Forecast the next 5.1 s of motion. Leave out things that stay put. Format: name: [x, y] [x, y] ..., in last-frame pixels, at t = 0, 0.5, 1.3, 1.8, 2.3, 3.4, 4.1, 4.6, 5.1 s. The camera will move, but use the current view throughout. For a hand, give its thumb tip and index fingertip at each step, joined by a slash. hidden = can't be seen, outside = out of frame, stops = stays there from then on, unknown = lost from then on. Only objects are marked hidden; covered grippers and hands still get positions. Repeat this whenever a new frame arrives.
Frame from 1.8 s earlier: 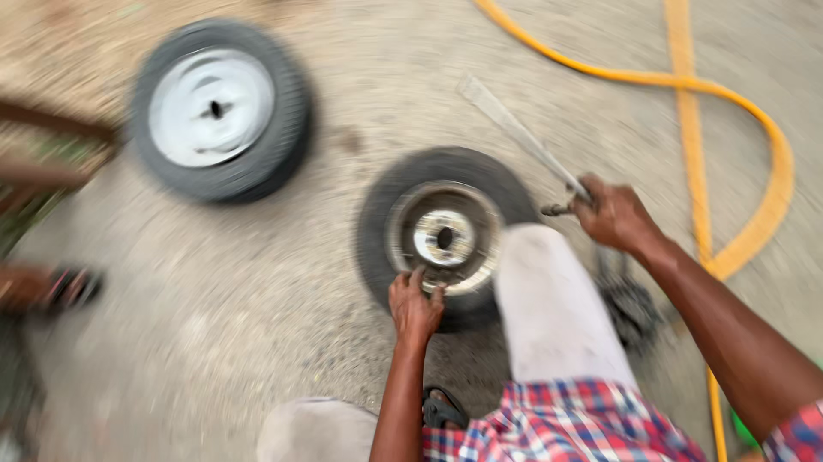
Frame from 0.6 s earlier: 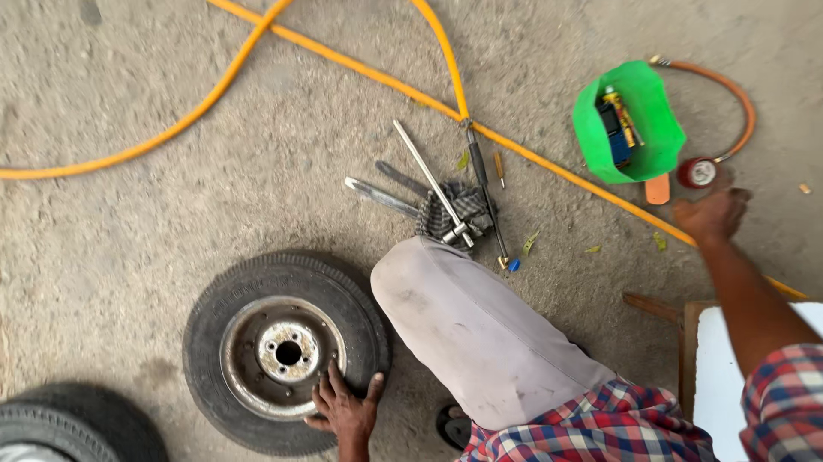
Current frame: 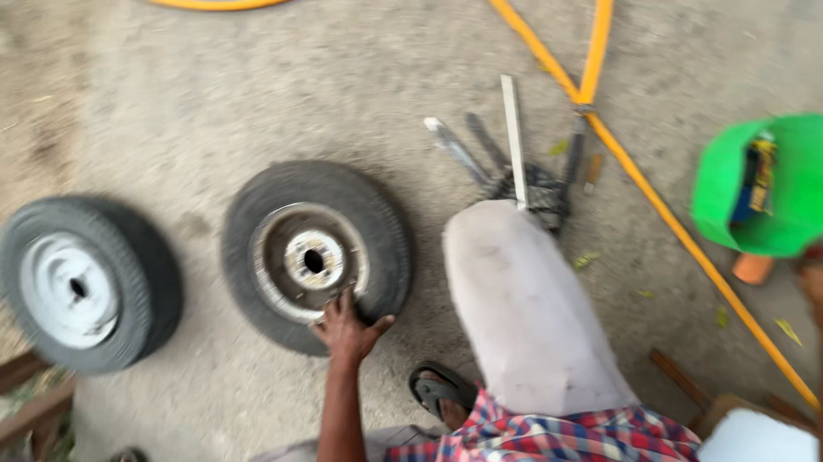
red pressure gauge with orange hose: outside [615, 181] [293, 366] [333, 378] [343, 369] [344, 378] [291, 377] [251, 363] [209, 375]
yellow air hose with inflator nozzle: [581, 121] [581, 121] [581, 121] [581, 121] hidden hidden [589, 151] [552, 204] [506, 272]
left hand: [394, 322]/[345, 286] [322, 298]/[320, 277] [264, 351]/[293, 335] [319, 347]/[346, 349] [343, 338]/[363, 336] [355, 337]/[372, 337] [276, 362]/[292, 355] [256, 336]/[251, 344] [244, 321]/[234, 325]
right hand: [765, 227]/[812, 212] [581, 191]/[607, 161] [299, 276]/[309, 245] [311, 292]/[315, 278] [334, 306]/[337, 293] [342, 310]/[341, 296] [562, 168]/[577, 163] unknown

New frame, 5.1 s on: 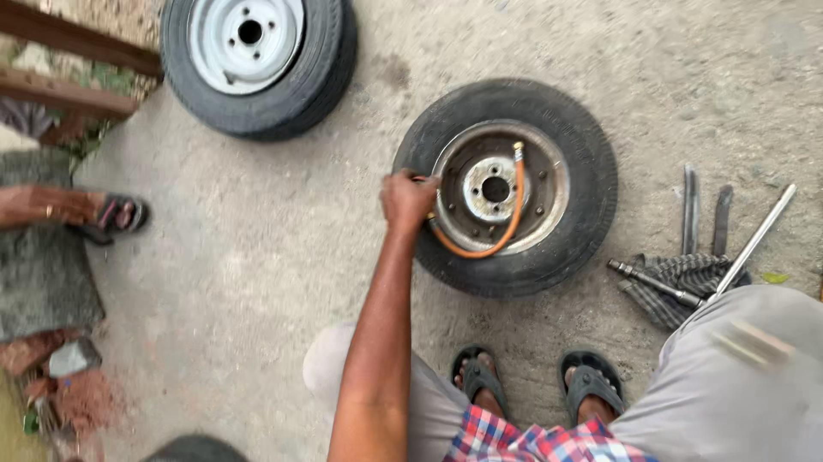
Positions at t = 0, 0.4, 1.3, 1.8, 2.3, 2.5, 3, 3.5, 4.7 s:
yellow air hose with inflator nozzle: [752, 344] [579, 93] [502, 97] [494, 101] [493, 103] [480, 102] [496, 108] [492, 107] [486, 115]
left hand: [440, 181]/[416, 177] [489, 222]/[469, 190] [517, 260]/[473, 230] [521, 267]/[485, 237] [521, 269]/[488, 239] [519, 272]/[490, 243] [517, 271]/[492, 247] stops
right hand: [759, 142]/[787, 131] [578, 115]/[594, 96] [522, 91]/[524, 91] [508, 100]/[515, 107] [509, 113]/[520, 106] [500, 117]/[524, 108] [512, 120]/[526, 118] [507, 122]/[516, 127] [505, 129]/[516, 129]

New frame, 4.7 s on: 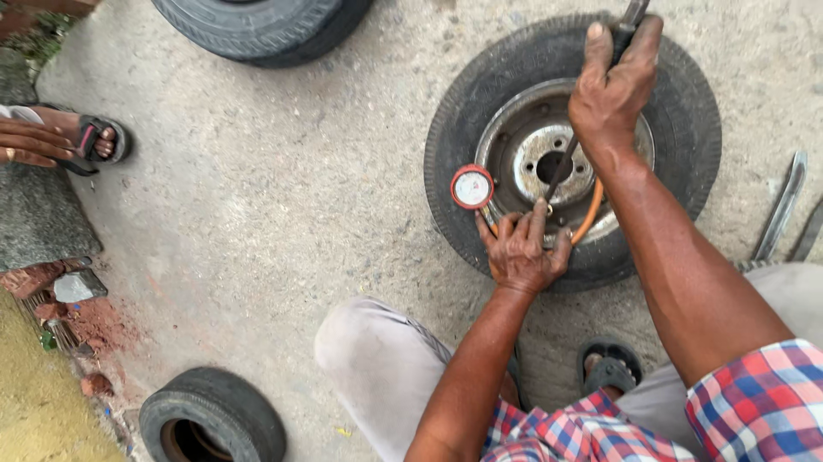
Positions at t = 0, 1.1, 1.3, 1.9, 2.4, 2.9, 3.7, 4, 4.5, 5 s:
yellow air hose with inflator nozzle: [626, 28] [622, 36] [623, 41] [616, 54] [613, 49] [612, 54] [611, 54] [610, 52] outside outside
left hand: [563, 235]/[540, 202] [565, 237]/[541, 205] [563, 238]/[541, 205] [562, 241]/[541, 207] [563, 243]/[541, 211] [562, 245]/[539, 211] [560, 247]/[539, 212] [560, 245]/[539, 212] [570, 230]/[540, 188] [565, 221]/[530, 180]
right hand: [599, 36]/[613, 35] [598, 35]/[609, 39] [600, 40]/[614, 26] [597, 43]/[623, 16] [592, 40]/[614, 15] [590, 46]/[609, 26] [590, 47]/[613, 22] [586, 47]/[603, 28] outside outside

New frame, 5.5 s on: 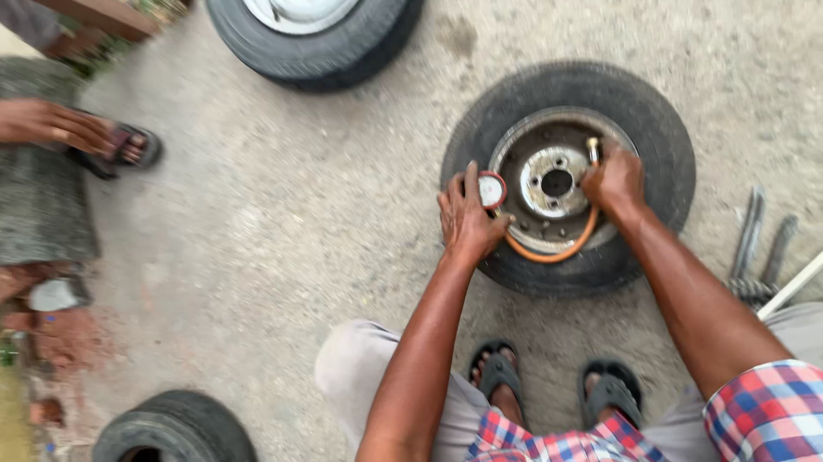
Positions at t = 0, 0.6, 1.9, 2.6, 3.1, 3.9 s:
red pressure gauge with orange hose: [489, 191] [514, 248] [529, 273] stops
left hand: [507, 221]/[470, 164] [539, 271]/[517, 235] [557, 301]/[528, 261] stops
right hand: [592, 167]/[600, 145] [554, 229]/[554, 220] [550, 245]/[561, 249] [551, 247]/[556, 247] stops

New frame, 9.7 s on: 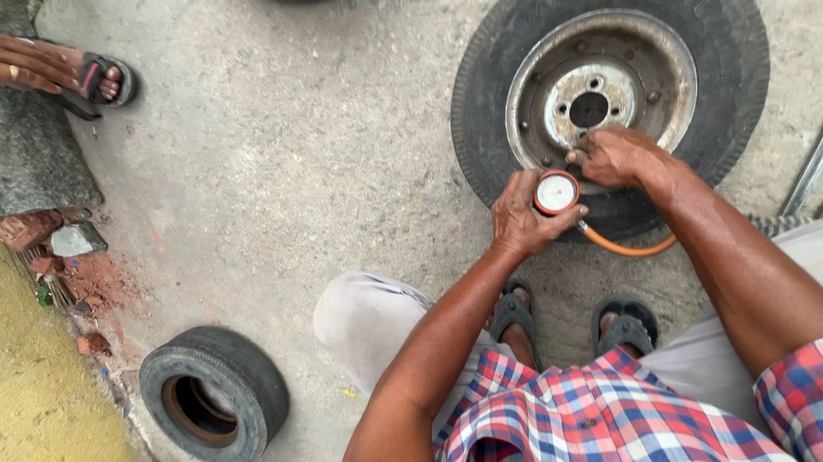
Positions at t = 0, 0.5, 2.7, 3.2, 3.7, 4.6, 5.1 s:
black tyre on rusty rim: [603, 100] [603, 100] [653, 53] outside outside [617, 26] outside
left hand: [587, 211]/[551, 180] [588, 211]/[552, 180] [694, 108]/outside [528, 61]/outside [487, 42]/outside outside [511, 45]/outside
right hand: [575, 160]/[583, 157] [574, 158]/[586, 157] outside [690, 71]/outside [767, 50]/outside outside [724, 91]/outside

